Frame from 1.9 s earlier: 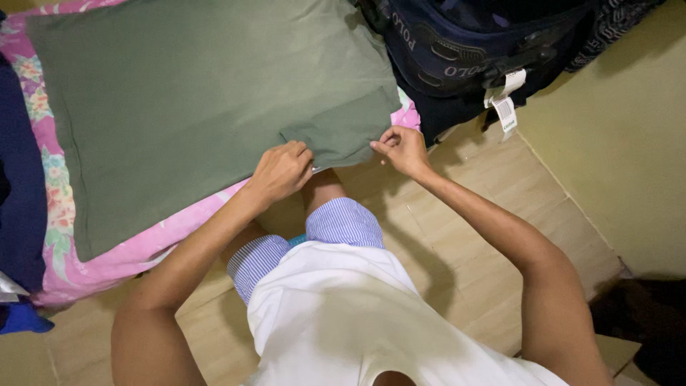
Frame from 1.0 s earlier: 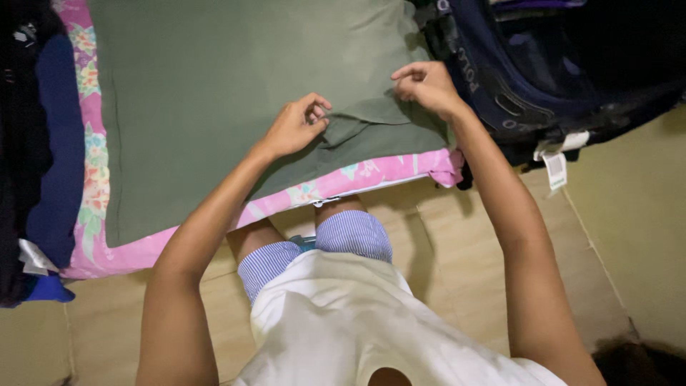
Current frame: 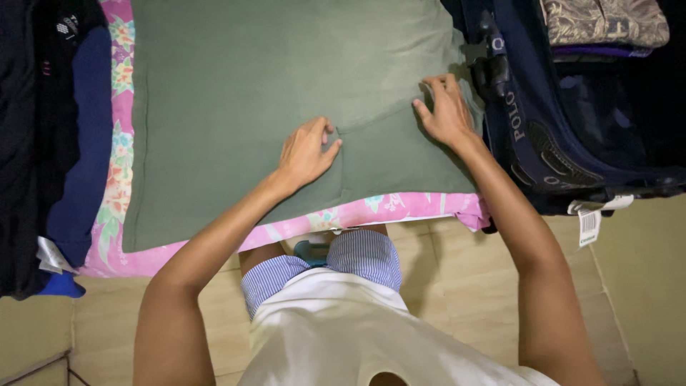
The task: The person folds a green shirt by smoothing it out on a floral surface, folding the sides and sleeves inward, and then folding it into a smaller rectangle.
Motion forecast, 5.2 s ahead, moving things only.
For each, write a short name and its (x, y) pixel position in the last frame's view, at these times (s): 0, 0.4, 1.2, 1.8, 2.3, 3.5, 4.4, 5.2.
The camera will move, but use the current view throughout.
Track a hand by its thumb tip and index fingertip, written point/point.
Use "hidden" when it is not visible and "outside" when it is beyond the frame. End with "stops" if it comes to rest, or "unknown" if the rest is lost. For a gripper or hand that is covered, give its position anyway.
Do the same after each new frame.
left hand: (336, 142)/(327, 129) (340, 186)/(335, 174) (336, 197)/(338, 192) (344, 191)/(345, 182) (351, 184)/(342, 179) (368, 180)/(343, 132) (367, 181)/(342, 133) (397, 166)/(379, 122)
right hand: (417, 103)/(425, 83) (442, 152)/(446, 135) (479, 184)/(471, 171) (476, 176)/(471, 167) (474, 184)/(474, 171) (392, 142)/(396, 108) (361, 149)/(366, 114) (429, 154)/(447, 125)

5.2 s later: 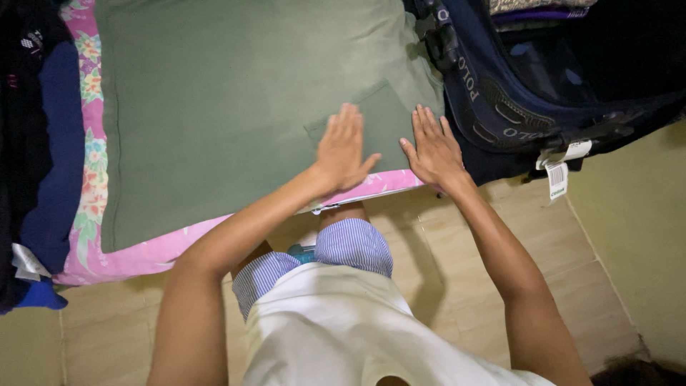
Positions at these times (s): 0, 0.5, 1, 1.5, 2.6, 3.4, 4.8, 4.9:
green shirt: (266, 91) (268, 88) (272, 93) (268, 92) (277, 95) (274, 95) (272, 120) (274, 122)
left hand: (374, 156)/(351, 114) (354, 162)/(328, 120) (347, 168)/(317, 125) (299, 165)/(271, 128) (308, 115)/(288, 80) (231, 126)/(206, 88) outside outside
right hand: (403, 140)/(418, 111) (408, 139)/(422, 107) (341, 137)/(341, 100) (370, 121)/(385, 85) (334, 88)/(341, 56) (331, 96)/(348, 59) (348, 15)/outside (350, 16)/outside

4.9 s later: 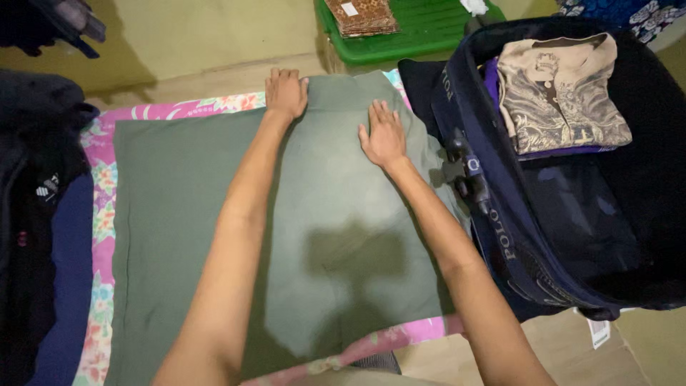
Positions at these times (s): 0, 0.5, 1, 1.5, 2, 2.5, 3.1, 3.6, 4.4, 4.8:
left hand: (306, 81)/(297, 76) (307, 78)/(305, 77) (315, 70)/(313, 63) (326, 103)/(333, 86) (323, 117)/(322, 109) (327, 123)/(321, 114) (317, 119)/(313, 111) (316, 130)/(315, 120) (300, 175)/(302, 171) (293, 134)/(294, 125)
right hand: (361, 127)/(373, 106) (364, 128)/(375, 107) (363, 130)/(373, 108) (360, 131)/(371, 108) (363, 125)/(374, 103) (336, 96)/(339, 78) (358, 113)/(351, 79) (372, 130)/(378, 117) (387, 198)/(379, 190) (408, 118)/(405, 111)

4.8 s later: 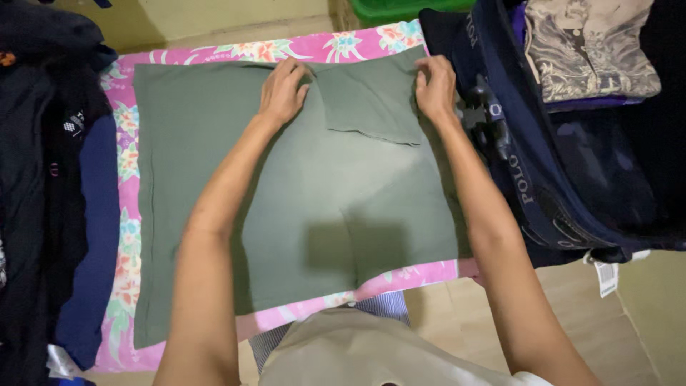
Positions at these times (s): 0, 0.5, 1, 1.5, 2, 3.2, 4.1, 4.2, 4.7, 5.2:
green shirt: (300, 177) (294, 173) (296, 178) (295, 172) (299, 173) (293, 168) (283, 173) (286, 170) stops
left hand: (305, 89)/(306, 79) (311, 67)/(311, 59) (305, 52)/(310, 47) (340, 91)/(320, 52) (342, 96)/(316, 52) (341, 86)/(317, 45) (380, 121)/(378, 88) (371, 119)/(368, 84) (316, 98)/(307, 65) (323, 76)/(311, 38)
right hand: (422, 73)/(419, 65) (421, 55)/(414, 46) (425, 45)/(418, 41) (342, 80)/(344, 49) (391, 61)/(413, 36) (361, 108)/(372, 77) (393, 124)/(403, 93) (392, 124)/(403, 92) (383, 113)/(398, 91) (338, 70)/(340, 45)

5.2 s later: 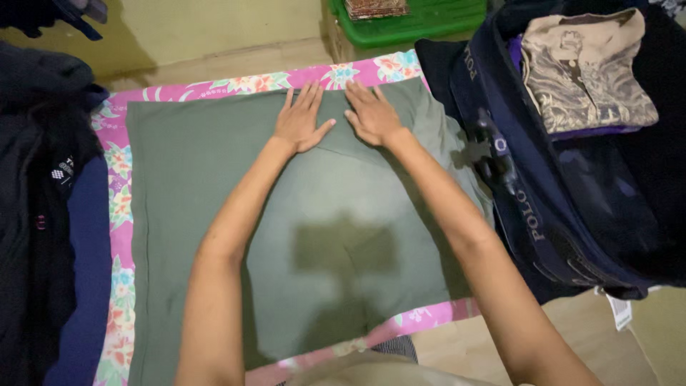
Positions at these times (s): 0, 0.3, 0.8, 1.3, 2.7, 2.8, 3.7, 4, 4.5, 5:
green shirt: (298, 212) (300, 212) (301, 210) (303, 210) (317, 224) (314, 223) (315, 221) (317, 223) (308, 232) (311, 240)
left hand: (333, 122)/(319, 84) (334, 125)/(318, 86) (325, 119)/(311, 95) (239, 130)/(221, 102) (348, 192)/(342, 158) (347, 193)/(340, 159) (286, 250)/(264, 217) (224, 274)/(193, 245) (233, 324)/(211, 295) (222, 374)/(216, 348)
right hand: (347, 114)/(348, 89) (364, 116)/(377, 81) (379, 111)/(402, 80) (376, 112)/(399, 79) (404, 200)/(417, 168) (410, 203)/(422, 172) (411, 196)/(419, 166) (411, 199)/(415, 174) (425, 260)/(417, 243) (440, 280)/(432, 265)

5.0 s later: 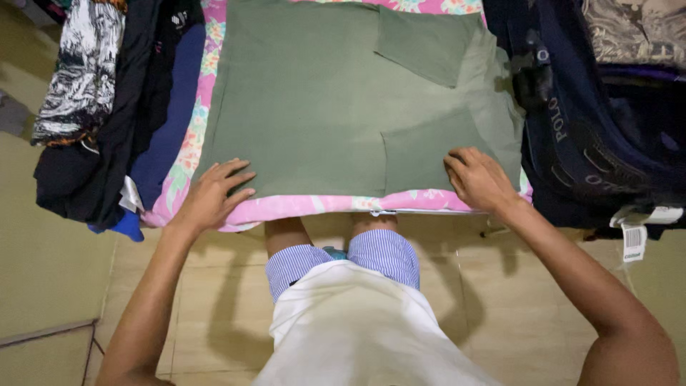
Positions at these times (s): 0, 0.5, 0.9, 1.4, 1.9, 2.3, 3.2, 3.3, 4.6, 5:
green shirt: (354, 99) (352, 99) (357, 101) (357, 100) (357, 91) (355, 81) (356, 76) (354, 80) (341, 87) (338, 83)
left hand: (251, 192)/(251, 174) (239, 203)/(242, 187) (235, 195)/(241, 189) (231, 189)/(234, 187) (226, 144)/(226, 147) (234, 109)/(232, 114) (234, 102)/(230, 97) (264, 108)/(260, 97) (289, 140)/(273, 107) (248, 143)/(224, 111)
right hand: (451, 172)/(448, 160) (461, 199)/(451, 172) (470, 193)/(462, 177) (467, 190)/(470, 184) (467, 152)/(471, 143) (464, 116)/(466, 111) (467, 109)/(472, 102) (436, 114)/(439, 106) (392, 145)/(411, 112) (436, 144)/(460, 114)

